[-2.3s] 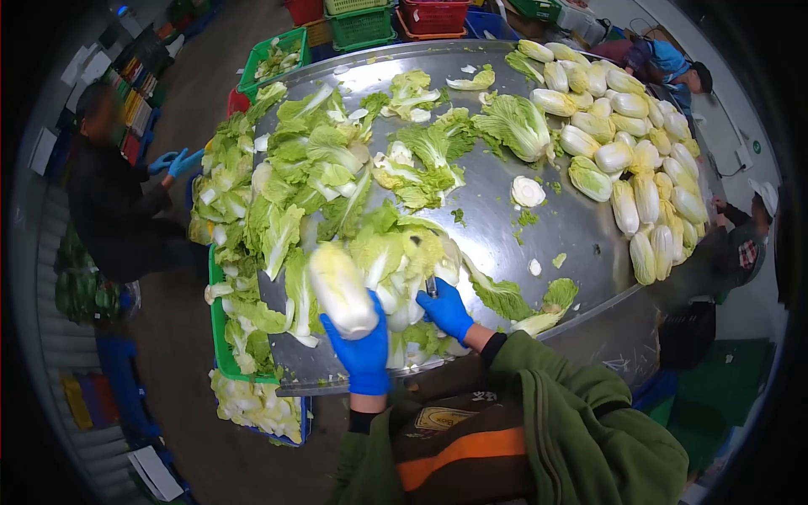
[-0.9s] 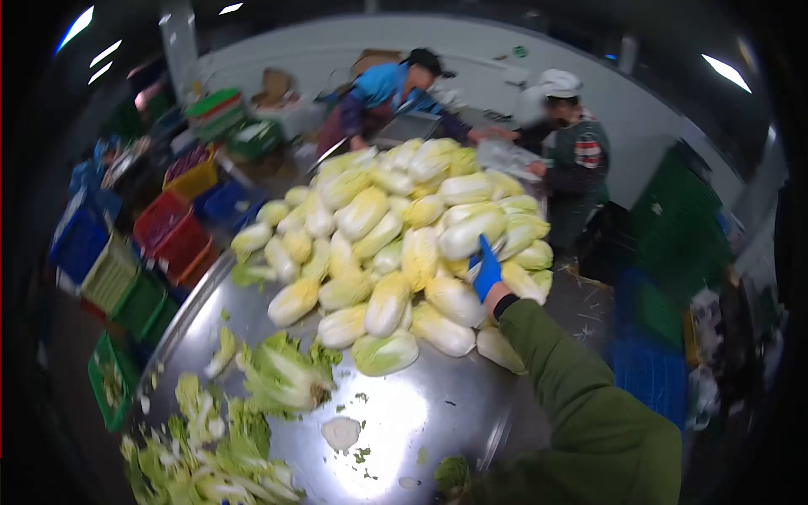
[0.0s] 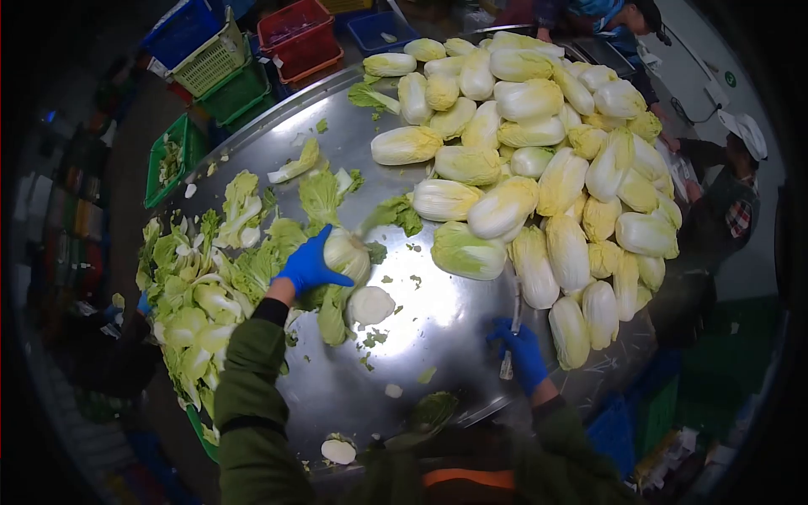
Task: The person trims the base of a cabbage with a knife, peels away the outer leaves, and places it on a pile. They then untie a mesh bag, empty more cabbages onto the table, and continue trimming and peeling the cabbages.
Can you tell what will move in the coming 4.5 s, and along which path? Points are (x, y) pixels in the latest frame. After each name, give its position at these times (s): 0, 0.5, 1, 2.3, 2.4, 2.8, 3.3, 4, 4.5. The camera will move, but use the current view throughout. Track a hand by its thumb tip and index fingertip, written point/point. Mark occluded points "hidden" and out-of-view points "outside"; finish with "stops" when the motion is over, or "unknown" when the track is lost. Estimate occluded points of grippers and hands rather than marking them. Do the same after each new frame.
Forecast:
large napa cabbage: (342, 263) (320, 401) (323, 405) (278, 417) (281, 424) (282, 409) (267, 403) (257, 420) (238, 411)
curved trimming knife: (514, 323) (361, 387) (327, 402) (289, 406) (282, 413) (267, 389) (263, 383) (249, 392) (240, 397)
left hand: (341, 288)/(326, 237) (331, 416)/(288, 383) (335, 416)/(291, 390) (279, 446)/(245, 414) (274, 450)/(248, 426) (249, 420)/(249, 410) (259, 436)/(236, 420) (260, 448)/(231, 428) (224, 435)/(230, 422)
right hand: (503, 326)/(498, 320) (376, 411)/(368, 389) (341, 410)/(343, 407) (292, 428)/(301, 418) (275, 439)/(289, 422) (261, 412)/(279, 395) (257, 404)/(281, 385) (316, 405)/(321, 393) (226, 400)/(234, 398)

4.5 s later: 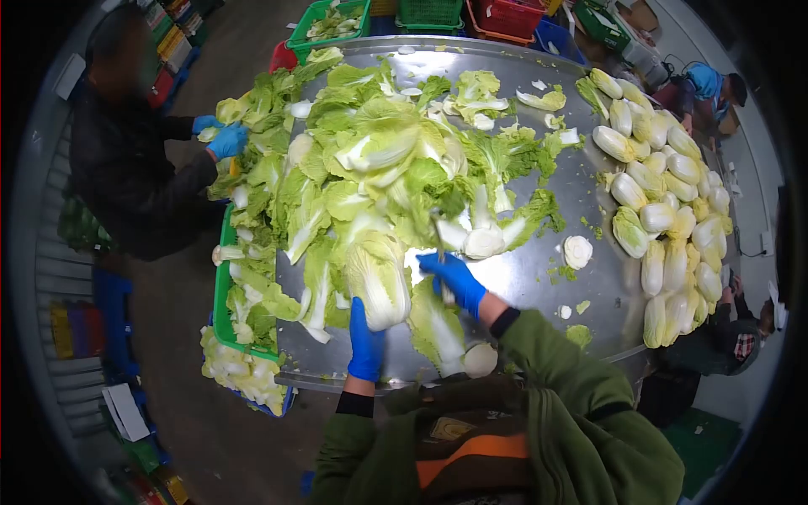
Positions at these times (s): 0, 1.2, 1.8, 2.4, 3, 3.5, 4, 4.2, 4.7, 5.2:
large napa cabbage: (377, 280) (382, 302) (397, 305) (390, 321) (418, 332) (410, 307) (407, 308) (403, 310) (399, 300) (418, 328)
curved trimming knife: (442, 256) (431, 233) (453, 295) (466, 272) (464, 299) (478, 305) (456, 309) (452, 306) (459, 308) (451, 249)
left hand: (365, 303)/(366, 290) (378, 341)/(374, 314) (388, 345)/(389, 308) (347, 340)/(393, 314) (371, 340)/(416, 321) (378, 323)/(401, 305) (410, 339)/(397, 307) (406, 343)/(388, 307) (413, 330)/(382, 303) (390, 349)/(420, 321)
right hand: (420, 252)/(417, 257) (415, 269)/(430, 237) (426, 325)/(425, 318) (440, 298)/(451, 265) (461, 295)/(439, 295) (452, 319)/(444, 310) (431, 328)/(437, 318) (427, 333)/(436, 323) (436, 337)/(444, 328) (438, 286)/(452, 257)

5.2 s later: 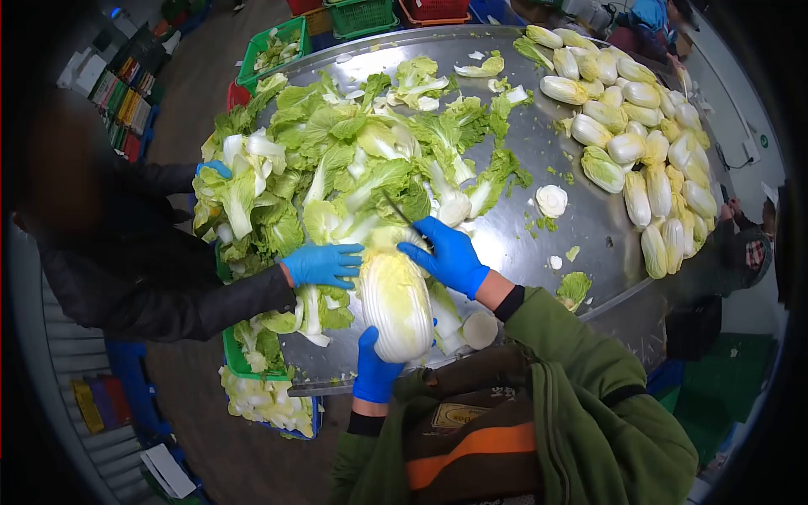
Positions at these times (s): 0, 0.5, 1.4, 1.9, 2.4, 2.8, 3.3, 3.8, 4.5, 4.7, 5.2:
large napa cabbage: (395, 303) (387, 287) (393, 306) (376, 296) (374, 295) (366, 291) (337, 296) (349, 296) (372, 302) (372, 311) (368, 296)
curved trimming knife: (408, 221) (446, 283) (402, 242) (436, 274) (430, 272) (416, 273) (440, 274) (390, 271) (385, 246) (414, 224) (420, 277)
left hand: (369, 326)/(398, 298) (402, 321)/(377, 292) (369, 327)/(381, 307) (361, 329)/(371, 298) (372, 326)/(367, 300) (374, 318)/(358, 295) (327, 310)/(341, 287) (352, 321)/(337, 296) (333, 315)/(367, 292) (337, 321)/(384, 296) (370, 316)/(355, 291)
right hand: (403, 258)/(413, 228) (421, 292)/(417, 279) (406, 275)/(403, 239) (417, 306)/(411, 285) (411, 308)/(409, 285) (400, 314)/(404, 290) (414, 290)/(420, 264) (371, 317)/(386, 294) (369, 270)/(377, 231) (391, 245)/(395, 251) (401, 296)/(399, 279)

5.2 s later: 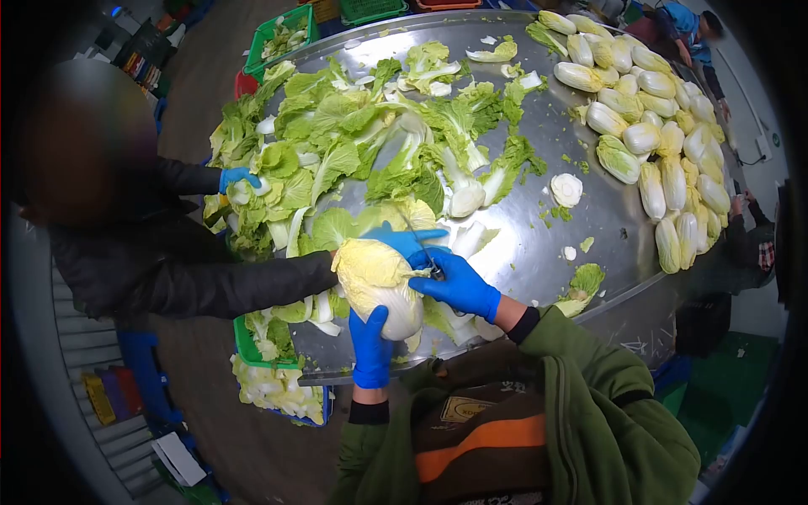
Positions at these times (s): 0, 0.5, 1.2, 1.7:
large napa cabbage: (379, 287) (368, 294) (372, 295) (348, 307)
curved trimming knife: (432, 268) (407, 264) (403, 263) (438, 220)
left hand: (381, 308)/(366, 282) (325, 312)/(357, 279) (391, 328)/(368, 297) (314, 327)/(364, 287)
right hand: (412, 287)/(411, 269) (398, 284)/(393, 268) (399, 315)/(406, 294) (413, 244)/(422, 234)

